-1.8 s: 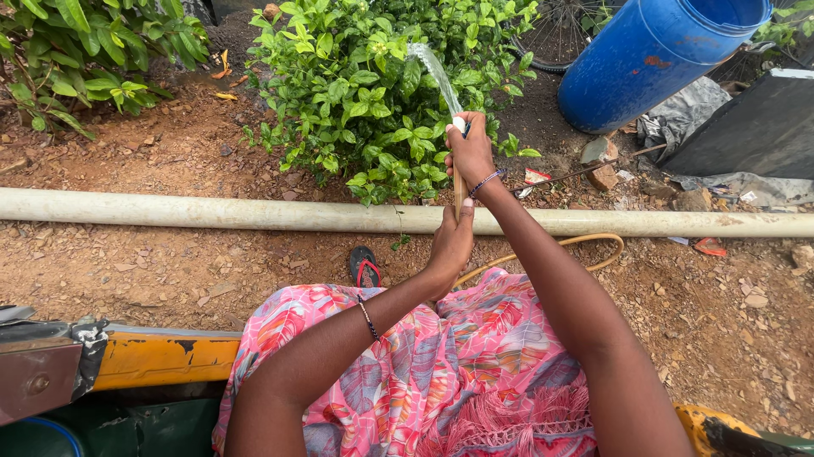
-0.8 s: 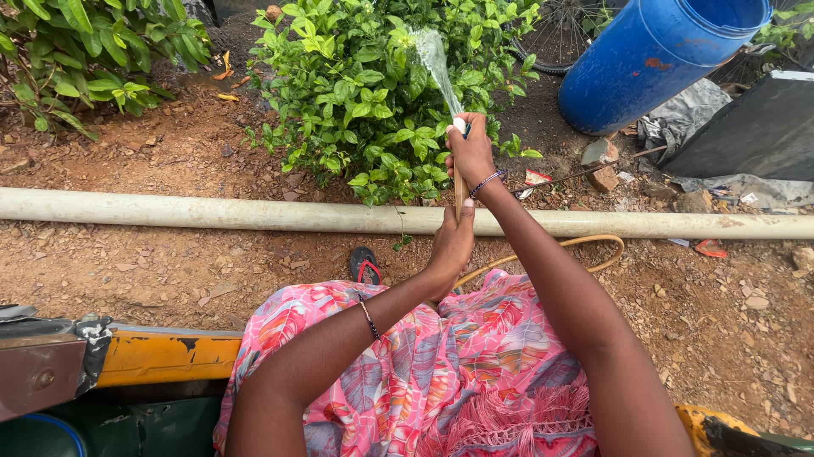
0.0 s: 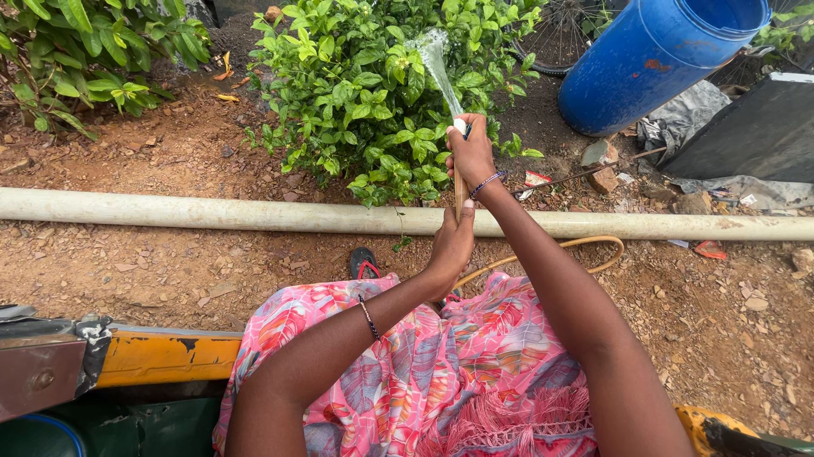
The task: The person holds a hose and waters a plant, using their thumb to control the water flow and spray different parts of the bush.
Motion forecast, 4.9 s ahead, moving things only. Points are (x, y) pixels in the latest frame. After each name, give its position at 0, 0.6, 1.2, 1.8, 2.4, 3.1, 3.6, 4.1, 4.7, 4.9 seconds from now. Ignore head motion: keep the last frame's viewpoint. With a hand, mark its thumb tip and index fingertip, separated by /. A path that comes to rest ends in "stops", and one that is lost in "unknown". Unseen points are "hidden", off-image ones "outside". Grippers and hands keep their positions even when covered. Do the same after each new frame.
tan garden hose with white nozzle: (460, 127) (461, 127) (461, 126) (462, 126) (453, 136) (448, 140) (449, 139) (451, 137) (439, 144) (438, 142)
left hand: (469, 203)/(459, 215) (469, 201)/(457, 214) (470, 203)/(461, 218) (468, 201)/(464, 220) (468, 207)/(468, 229) (464, 211)/(468, 229) (465, 210)/(464, 224) (466, 214)/(463, 237) (453, 220)/(460, 236) (449, 219)/(458, 236)
right hand: (451, 129)/(459, 123) (451, 129)/(460, 123) (451, 129)/(460, 122) (452, 128)/(460, 121) (444, 137)/(454, 130) (439, 142)/(449, 134) (439, 140)/(448, 142) (444, 140)/(453, 130) (429, 147)/(439, 137) (425, 145)/(436, 134)

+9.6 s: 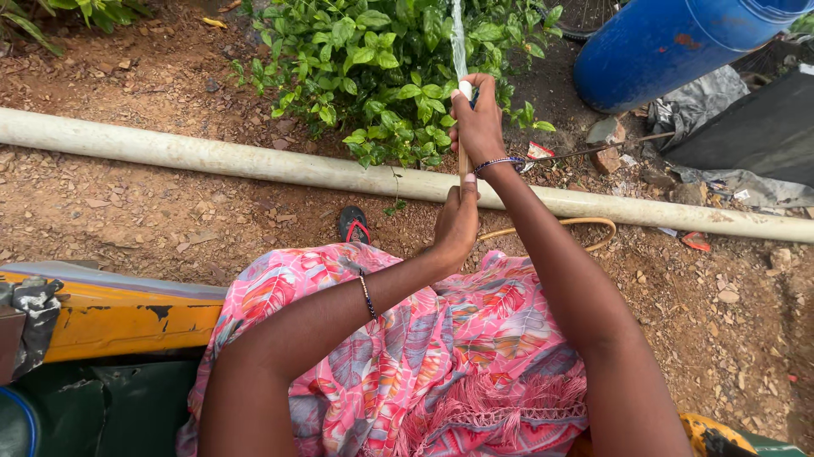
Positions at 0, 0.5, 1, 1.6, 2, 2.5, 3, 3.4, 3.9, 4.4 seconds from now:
tan garden hose with white nozzle: (466, 91) (458, 90) (457, 86) (459, 85) (452, 91) (466, 114) (453, 109) (458, 103) stops
left hand: (467, 176)/(475, 200) (468, 175)/(480, 202) (468, 174)/(480, 202) (462, 174)/(485, 203) (451, 179)/(477, 208) (451, 188)/(473, 220) (449, 173)/(473, 201) (442, 176)/(457, 209) (441, 166)/(462, 200) (436, 163)/(449, 197)
right hand: (456, 93)/(466, 85) (449, 94)/(456, 82) (448, 90)/(455, 80) (449, 90)/(457, 79) (442, 98)/(452, 82) (452, 121)/(463, 104) (442, 121)/(451, 100) (448, 111)/(458, 89) (453, 106)/(464, 84) (451, 107)/(464, 88)

